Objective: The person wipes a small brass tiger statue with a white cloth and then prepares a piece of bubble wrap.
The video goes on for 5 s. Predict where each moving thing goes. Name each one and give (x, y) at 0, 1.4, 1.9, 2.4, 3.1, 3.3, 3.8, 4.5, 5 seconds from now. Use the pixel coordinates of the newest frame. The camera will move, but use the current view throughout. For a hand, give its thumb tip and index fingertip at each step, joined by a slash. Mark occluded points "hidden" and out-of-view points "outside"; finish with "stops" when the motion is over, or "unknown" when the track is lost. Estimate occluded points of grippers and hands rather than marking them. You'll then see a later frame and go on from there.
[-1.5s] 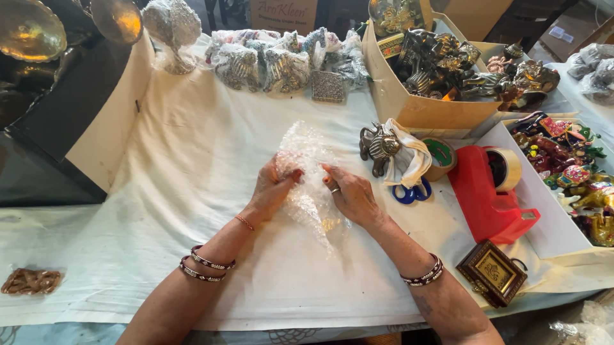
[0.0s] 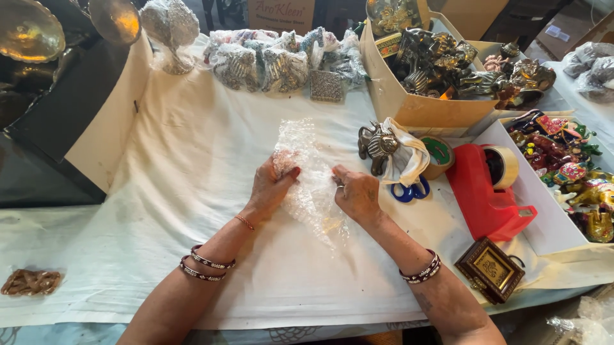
clear bubble wrap sheet: (309, 182) (300, 172) (303, 177) (310, 177) (313, 176) (307, 179) (315, 172) (309, 177) (309, 176)
left hand: (299, 168)/(297, 158) (323, 209)/(311, 205) (293, 177)/(281, 157) (313, 206)/(306, 200) (307, 186)/(294, 168) (292, 177)/(279, 154) (313, 193)/(313, 170) (294, 180)/(291, 167) (295, 172)/(287, 161)
right hand: (342, 181)/(333, 171) (322, 187)/(317, 167) (318, 197)/(314, 179) (334, 174)/(330, 165) (311, 205)/(308, 182) (310, 204)/(308, 183) (314, 203)/(312, 183) (319, 191)/(316, 177) (321, 204)/(314, 198)

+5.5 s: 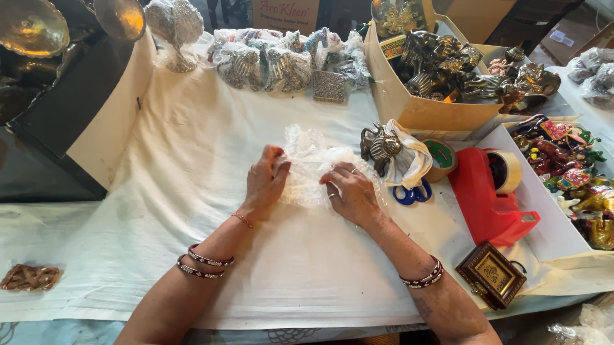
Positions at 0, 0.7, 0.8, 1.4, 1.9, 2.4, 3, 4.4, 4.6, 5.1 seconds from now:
clear bubble wrap sheet: (313, 171) (309, 169) (305, 169) (317, 161) (311, 157) (306, 158) (310, 156) stops
left hand: (289, 161)/(282, 154) (283, 157)/(276, 145) (272, 152)/(263, 139) (316, 190)/(313, 174) (283, 171)/(291, 158) (311, 200)/(307, 201) (304, 195)/(301, 183) (317, 197)/(319, 182) (311, 194)/(307, 171) (312, 191)/(303, 163)
right hand: (329, 187)/(323, 183) (317, 196)/(316, 175) (316, 196)/(315, 175) (322, 188)/(333, 154) (320, 186)/(327, 170) (323, 183)/(330, 154) (312, 209)/(312, 177) (313, 226)/(316, 168) (312, 212)/(318, 162) (311, 209)/(314, 171)

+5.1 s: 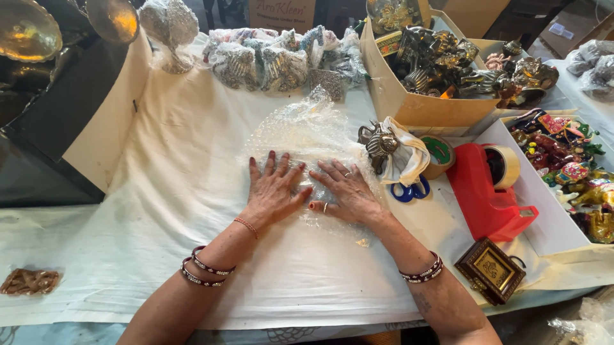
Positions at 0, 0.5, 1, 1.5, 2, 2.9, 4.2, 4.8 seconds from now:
clear bubble wrap sheet: (309, 153) (304, 153) (301, 165) (305, 163) (303, 162) (297, 159) (299, 147) (291, 144)
left hand: (310, 191)/(301, 163) (320, 202)/(318, 176) (320, 205)/(301, 208) (307, 205)/(313, 201) (296, 191)/(299, 197) (309, 207)/(312, 202) (311, 192)/(312, 184) (305, 201)/(314, 199)
right hand: (310, 209)/(312, 171) (323, 183)/(326, 164) (322, 189)/(322, 170) (331, 175)/(332, 160) (331, 176)/(335, 166) (330, 175)/(332, 169) (331, 177)/(335, 169) (323, 187)/(322, 172)

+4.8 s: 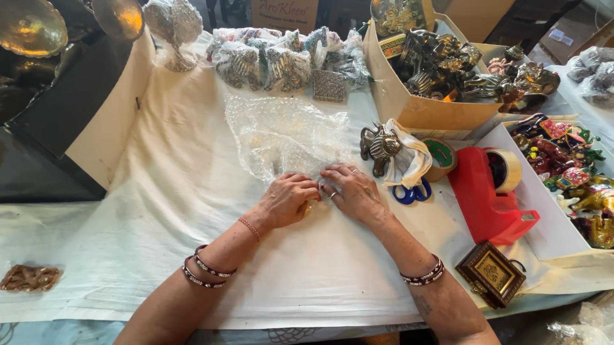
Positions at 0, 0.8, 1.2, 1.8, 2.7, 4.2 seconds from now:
clear bubble wrap sheet: (294, 144) (305, 141) (305, 142) (307, 144) stops
left hand: (307, 201)/(316, 199) (309, 197)/(313, 187) (301, 190)/(303, 188) (306, 188)/(305, 182) (317, 198)/(311, 172) (320, 204)/(315, 174)
right hand: (325, 187)/(324, 172) (322, 193)/(319, 175) (335, 185)/(325, 174) (328, 183)/(332, 167) (336, 180)/(335, 164) (320, 194)/(317, 170)

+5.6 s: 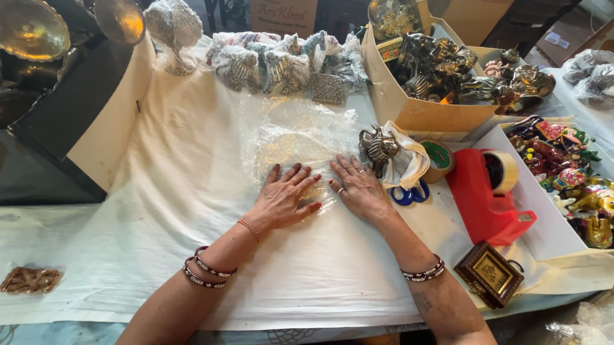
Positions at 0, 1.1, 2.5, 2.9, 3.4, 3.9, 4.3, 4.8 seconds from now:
small brass tiger statue: (379, 148) (376, 148) (318, 172) (316, 172) (320, 169) (318, 168) (319, 164) (318, 169)
left hand: (319, 205)/(318, 174) (316, 197)/(314, 175) (308, 185)/(298, 178) (312, 210)/(307, 203) (309, 204)/(306, 202) (312, 207)/(308, 206) stops
right hand: (330, 183)/(331, 161) (364, 153)/(376, 131) (336, 187)/(317, 167) (323, 200)/(317, 167) (322, 192)/(322, 168) (319, 193)/(322, 161) (323, 187)/(326, 165) (322, 194)/(323, 162)

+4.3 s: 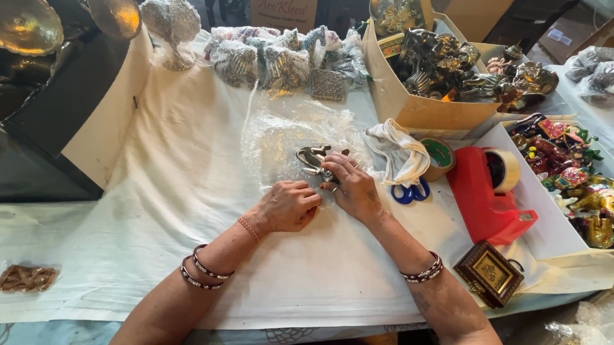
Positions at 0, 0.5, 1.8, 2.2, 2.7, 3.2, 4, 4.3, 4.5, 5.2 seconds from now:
small brass tiger statue: (319, 163) (318, 168) (317, 170) (311, 170) (310, 169) (309, 171) stops
left hand: (314, 207)/(310, 206) (314, 207)/(309, 207) (316, 207)/(311, 207) (318, 208)/(313, 207) (317, 194)/(315, 192) (317, 195)/(313, 193) (321, 214)/(317, 210) stops
right hand: (323, 186)/(326, 164) (322, 193)/(324, 161) (322, 192)/(322, 163) (323, 191)/(322, 167) (324, 190)/(321, 171) (323, 187)/(320, 172) (321, 200)/(313, 169) stops

